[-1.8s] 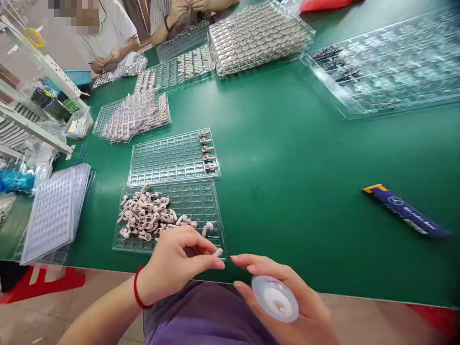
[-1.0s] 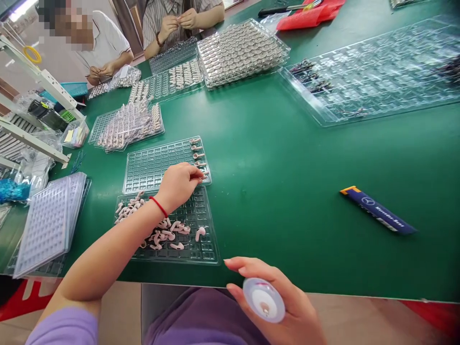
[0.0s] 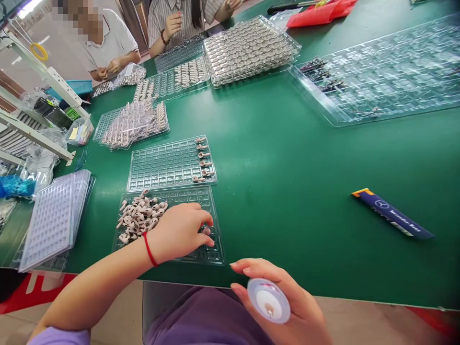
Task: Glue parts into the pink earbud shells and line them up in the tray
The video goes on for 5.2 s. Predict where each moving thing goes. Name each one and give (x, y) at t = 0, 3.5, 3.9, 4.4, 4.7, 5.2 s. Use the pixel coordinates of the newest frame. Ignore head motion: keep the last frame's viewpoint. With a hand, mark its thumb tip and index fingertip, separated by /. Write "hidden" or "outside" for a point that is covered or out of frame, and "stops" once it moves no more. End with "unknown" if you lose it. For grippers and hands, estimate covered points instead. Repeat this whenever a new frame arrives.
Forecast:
translucent glue bottle: (268, 300) (245, 317) (211, 325) (210, 323) (209, 323) (216, 328)
pink earbud shell: (206, 231) (186, 295) (192, 295) (192, 294) (193, 294) (194, 303)
left hand: (212, 241)/(209, 231) (187, 300)/(192, 288) (195, 298)/(205, 312) (200, 295)/(205, 312) (200, 296)/(204, 313) (205, 311)/(204, 312)
right hand: (239, 284)/(246, 277) (235, 319)/(224, 290) (217, 305)/(204, 303) (218, 303)/(202, 302) (219, 304)/(203, 302) (221, 305)/(205, 304)

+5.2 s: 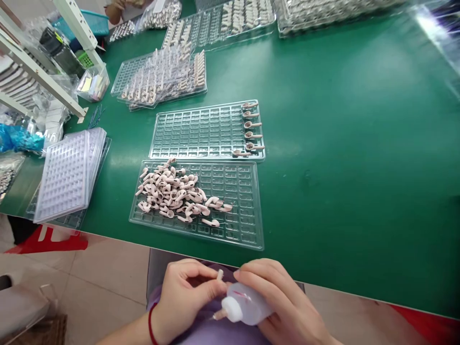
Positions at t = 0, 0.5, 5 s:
translucent glue bottle: (247, 305) (291, 312) hidden
pink earbud shell: (219, 276) (226, 270) (241, 144)
left hand: (230, 285)/(226, 285) (233, 273)/(228, 268) (209, 281)/(214, 273)
right hand: (251, 283)/(236, 280) (269, 286)/(274, 279) unknown

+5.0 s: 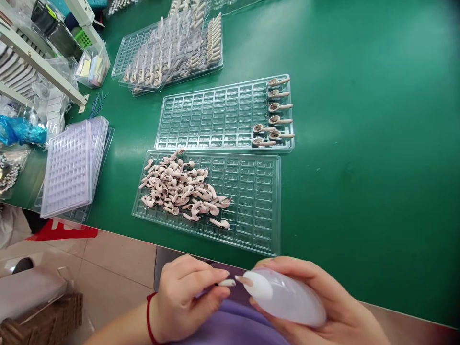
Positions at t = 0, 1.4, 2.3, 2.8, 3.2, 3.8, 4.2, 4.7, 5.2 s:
translucent glue bottle: hidden (311, 336) (288, 305) (283, 303) (283, 303) (298, 301) (290, 313) (284, 326) (249, 308)
pink earbud shell: (226, 283) (253, 331) (208, 252) (208, 251) (208, 251) (219, 272) (241, 303) (233, 289) (226, 273)
left hand: (222, 287)/(227, 279) (253, 334)/(262, 328) (201, 253)/(208, 248) (201, 253)/(209, 248) (201, 252)/(210, 248) (215, 274)/(224, 268) (243, 312)/(252, 309) (238, 294)/(244, 294) (230, 274)/(233, 285)

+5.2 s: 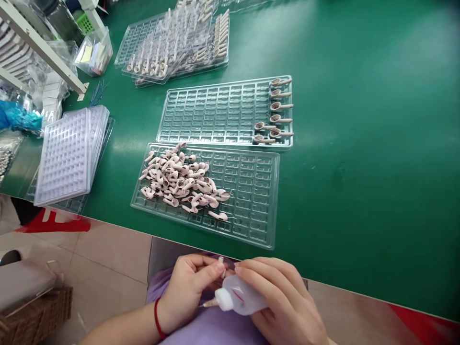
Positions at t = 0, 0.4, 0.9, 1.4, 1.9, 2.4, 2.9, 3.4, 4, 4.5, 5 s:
translucent glue bottle: (242, 295) (242, 295) (243, 297) (285, 307) (303, 330) (291, 310) (249, 295) (248, 295) (270, 305) (301, 311) (362, 259)
pink earbud shell: (221, 264) (222, 263) (224, 263) (237, 283) (254, 322) (244, 299) (226, 265) (227, 264) (226, 269) (232, 282) (246, 192)
left hand: (226, 264)/(227, 275) (226, 262)/(227, 275) (230, 262)/(234, 275) (242, 285)/(248, 296) (264, 329)/outside (250, 302)/(253, 311) (232, 264)/(234, 274) (235, 262)/(236, 268) (235, 278)/(232, 275) (240, 290)/(237, 281) (235, 192)/(245, 197)
right hand: (256, 278)/(236, 277) (250, 277)/(234, 275) (254, 281)/(235, 276) (256, 290)/(262, 276) (263, 317)/(274, 304) (258, 301)/(266, 289) (263, 277)/(242, 276) (255, 278)/(240, 275) (254, 282)/(255, 278) (264, 292)/(280, 280) (310, 249)/(334, 243)

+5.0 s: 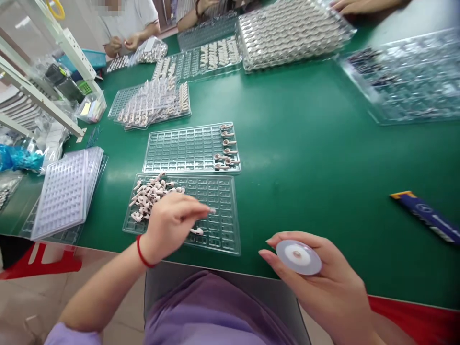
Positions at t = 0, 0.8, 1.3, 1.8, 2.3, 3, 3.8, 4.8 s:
translucent glue bottle: (298, 256) (302, 257) (308, 260) (302, 257) (300, 257) (244, 233) (249, 259) (239, 274)
pink earbud shell: (211, 211) (218, 138) (220, 149) stops
pink earbud shell: hidden hidden hidden hidden (201, 209) (214, 230) (222, 257) (210, 281)
left hand: (205, 211)/(212, 214) (210, 141)/(218, 135) (206, 189)/(202, 190) (210, 220)/(203, 212) (206, 210)/(217, 203) (229, 247)/(207, 224) (210, 264)/(222, 255) (211, 278)/(218, 289)
right hand: (266, 254)/(280, 246) (273, 250)/(282, 242) (273, 251)/(282, 244) (271, 252)/(281, 244) (268, 252)/(280, 243) (219, 236)/(226, 228) (222, 259)/(230, 252) (221, 275)/(227, 262)

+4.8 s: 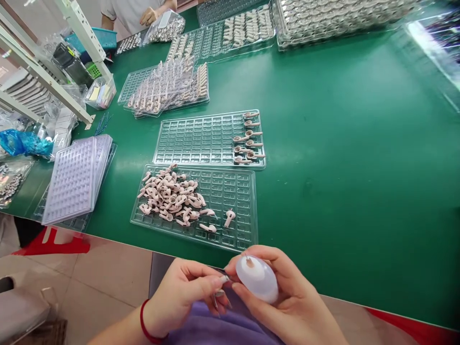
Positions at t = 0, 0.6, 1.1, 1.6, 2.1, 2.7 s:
translucent glue bottle: (257, 278) (275, 294) (292, 304) (289, 302) (278, 281) (269, 282)
pink earbud shell: (223, 282) (237, 299) (244, 303) (244, 301) (234, 296) (247, 316)
left hand: (225, 279)/(230, 290) (241, 304)/(236, 314) (256, 311)/(253, 327) (254, 305)/(253, 321) (237, 286)/(244, 300) (253, 311)/(256, 322)
right hand: (237, 278)/(242, 264) (247, 295)/(254, 278) (254, 301)/(264, 284) (253, 298)/(261, 281) (262, 284)/(265, 261) (257, 301)/(245, 276)

